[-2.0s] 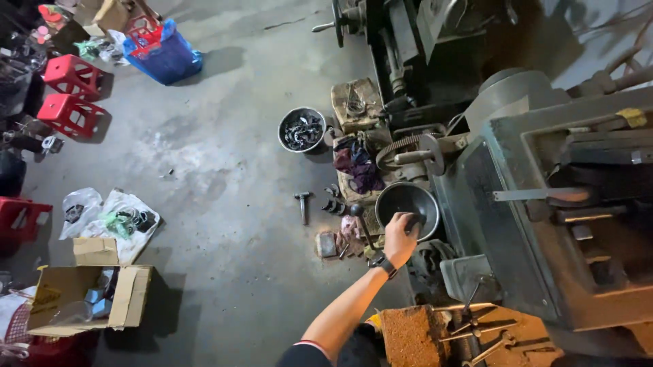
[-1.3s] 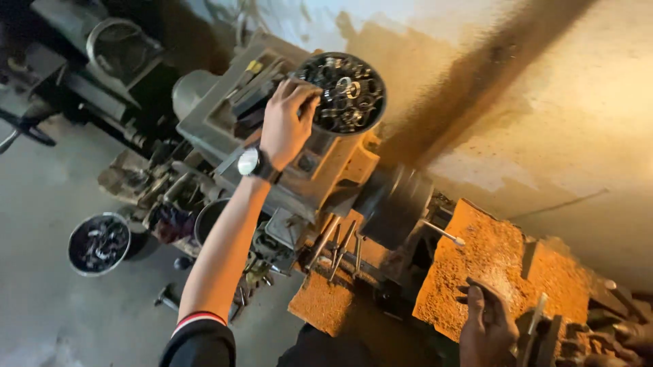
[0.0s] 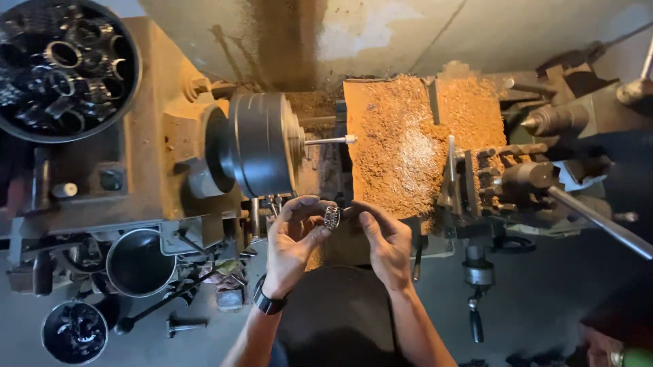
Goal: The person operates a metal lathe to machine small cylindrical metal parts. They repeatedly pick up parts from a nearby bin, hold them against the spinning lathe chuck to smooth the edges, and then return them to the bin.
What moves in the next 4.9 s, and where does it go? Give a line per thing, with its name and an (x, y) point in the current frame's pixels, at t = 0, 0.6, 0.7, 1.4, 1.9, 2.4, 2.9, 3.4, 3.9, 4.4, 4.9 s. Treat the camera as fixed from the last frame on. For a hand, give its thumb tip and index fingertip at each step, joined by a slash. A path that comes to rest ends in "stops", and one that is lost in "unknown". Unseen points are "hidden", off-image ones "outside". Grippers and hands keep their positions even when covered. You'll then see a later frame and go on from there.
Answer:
small ribbed metal ring: (332, 216) (375, 144) (365, 136) (348, 136) stops
left hand: (328, 231)/(315, 200) (357, 166)/(345, 140) (355, 155)/(342, 129) (344, 146)/(348, 128) (347, 140)/(346, 127) stops
right hand: (362, 217)/(354, 205) (378, 145)/(376, 140) (367, 138)/(366, 133) (350, 139)/(344, 141) stops

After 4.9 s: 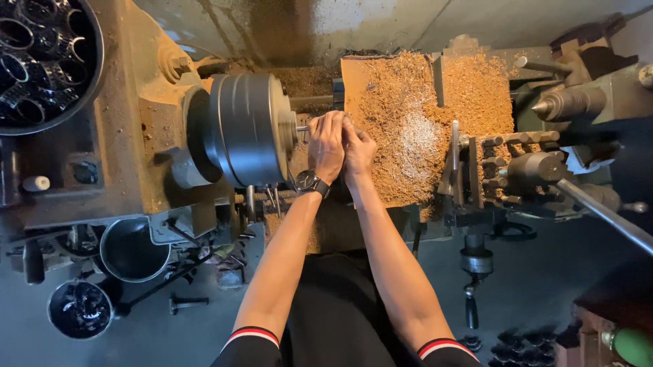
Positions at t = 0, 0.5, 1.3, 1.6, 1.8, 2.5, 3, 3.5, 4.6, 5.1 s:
small ribbed metal ring: (348, 122) (348, 123) (348, 121) (347, 120) (347, 119) (348, 123) hidden hidden (373, 168) (389, 182)
left hand: (342, 127)/(344, 111) (343, 126)/(343, 113) (343, 125)/(343, 112) (342, 125)/(342, 110) (345, 127)/(343, 113) (343, 126)/(343, 113) (343, 129)/(343, 112) (341, 128)/(341, 110) (362, 169)/(369, 165) (379, 190)/(378, 173)
right hand: (348, 123)/(342, 127) (348, 124)/(341, 127) (349, 124)/(343, 125) (348, 121)/(340, 127) (350, 124)/(343, 124) (349, 125)/(344, 125) (349, 123)/(342, 123) (348, 120)/(342, 128) (369, 176)/(381, 155) (397, 199)/(404, 182)

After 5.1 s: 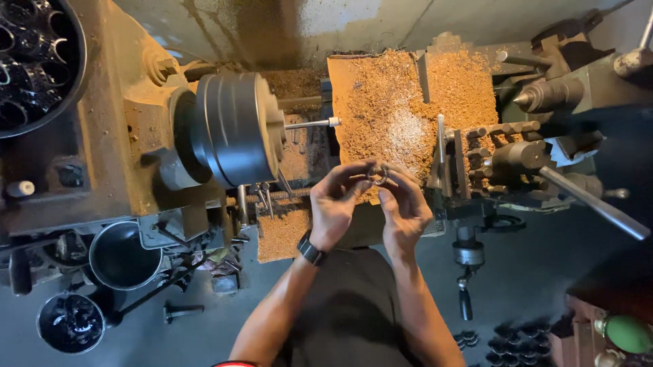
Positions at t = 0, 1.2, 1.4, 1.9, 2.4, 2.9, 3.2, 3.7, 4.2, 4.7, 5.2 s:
small ribbed metal ring: hidden hidden hidden hidden hidden (315, 194) (360, 161) (337, 119) stops
left hand: (367, 182)/(365, 165) (139, 256)/(124, 255) (73, 291)/(65, 294) outside outside (317, 207)/(304, 180) (347, 179)/(335, 152) (329, 133)/(332, 109) (330, 119)/(330, 105) stops
right hand: (385, 190)/(391, 173) (325, 189)/(323, 185) (341, 191)/(340, 182) (338, 191)/(335, 187) (362, 191)/(360, 184) (336, 189)/(325, 181) (361, 164)/(359, 156) (337, 124)/(335, 115) (337, 119)/(330, 120) (337, 121)/(332, 118) (336, 119)/(330, 124)

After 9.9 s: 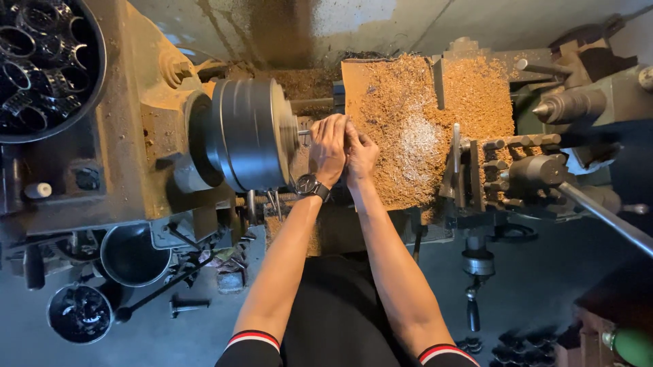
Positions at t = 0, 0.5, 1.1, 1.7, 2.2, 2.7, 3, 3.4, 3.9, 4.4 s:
small ribbed metal ring: hidden hidden (346, 123) (349, 121) (350, 125) (350, 124) (350, 124) (364, 137) (389, 180) (386, 180)
left hand: (347, 130)/(346, 115) (345, 130)/(344, 114) (345, 131)/(344, 114) (344, 130)/(345, 115) (344, 132)/(346, 115) (345, 131)/(345, 115) (345, 131)/(346, 115) (347, 162)/(350, 138) (374, 187)/(378, 178) (379, 188)/(383, 178)
right hand: (350, 125)/(344, 129) (350, 124)/(344, 132) (350, 128)/(344, 127) (350, 124)/(344, 130) (353, 127)/(344, 127) (350, 123)/(344, 128) (350, 126)/(344, 128) (370, 130)/(362, 135) (392, 192)/(408, 173) (389, 192)/(406, 172)

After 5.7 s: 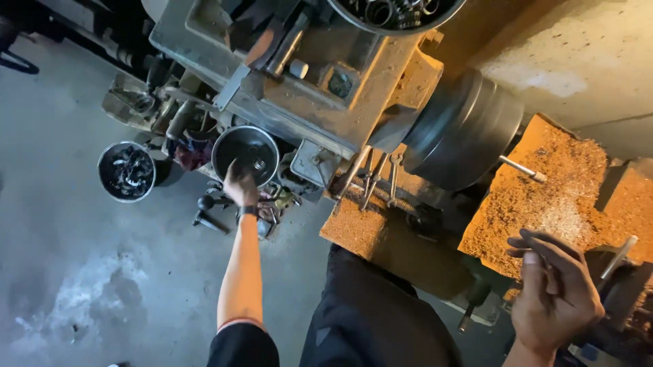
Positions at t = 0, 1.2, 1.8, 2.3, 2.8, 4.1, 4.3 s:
small ribbed metal ring: hidden outside (507, 236) (529, 179) (527, 173) (532, 172) (533, 170)
left hand: (243, 170)/(238, 163) outside (519, 248)/(531, 230) (522, 192)/(544, 167) (530, 177)/(544, 166) (534, 178)/(546, 166) (535, 177)/(544, 164)
right hand: (534, 253)/(531, 244) (562, 258)/(566, 242) (522, 241)/(513, 230) (532, 183)/(522, 177) (518, 174)/(503, 174) (522, 178)/(508, 177) (527, 176)/(513, 174)

